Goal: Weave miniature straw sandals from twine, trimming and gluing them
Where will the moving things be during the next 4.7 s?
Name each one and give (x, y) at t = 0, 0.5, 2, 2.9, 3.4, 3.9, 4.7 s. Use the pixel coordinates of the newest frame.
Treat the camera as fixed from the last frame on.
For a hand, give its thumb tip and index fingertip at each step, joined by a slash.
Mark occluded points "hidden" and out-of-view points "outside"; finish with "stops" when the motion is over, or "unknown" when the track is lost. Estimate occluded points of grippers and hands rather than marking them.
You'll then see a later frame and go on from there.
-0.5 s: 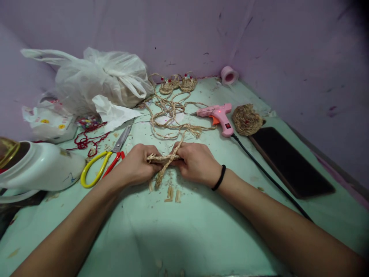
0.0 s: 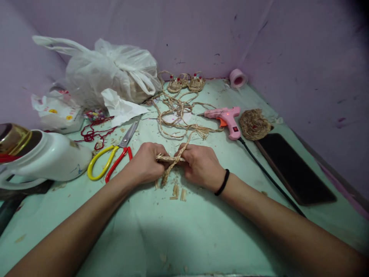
miniature woven straw sandal: (172, 159) (172, 159) (166, 154) (165, 177) (159, 183) (172, 171) (168, 180)
left hand: (164, 166)/(168, 169) (164, 165)/(168, 167) (140, 135)/(145, 133) (157, 148)/(159, 159) (160, 154)/(161, 163) (158, 147)/(164, 144) (162, 157)/(164, 152)
right hand: (186, 164)/(179, 164) (182, 164)/(178, 166) (168, 165)/(179, 165) (179, 159)/(174, 159) (167, 168)/(158, 166) (177, 150)/(173, 153) (174, 167)/(176, 165)

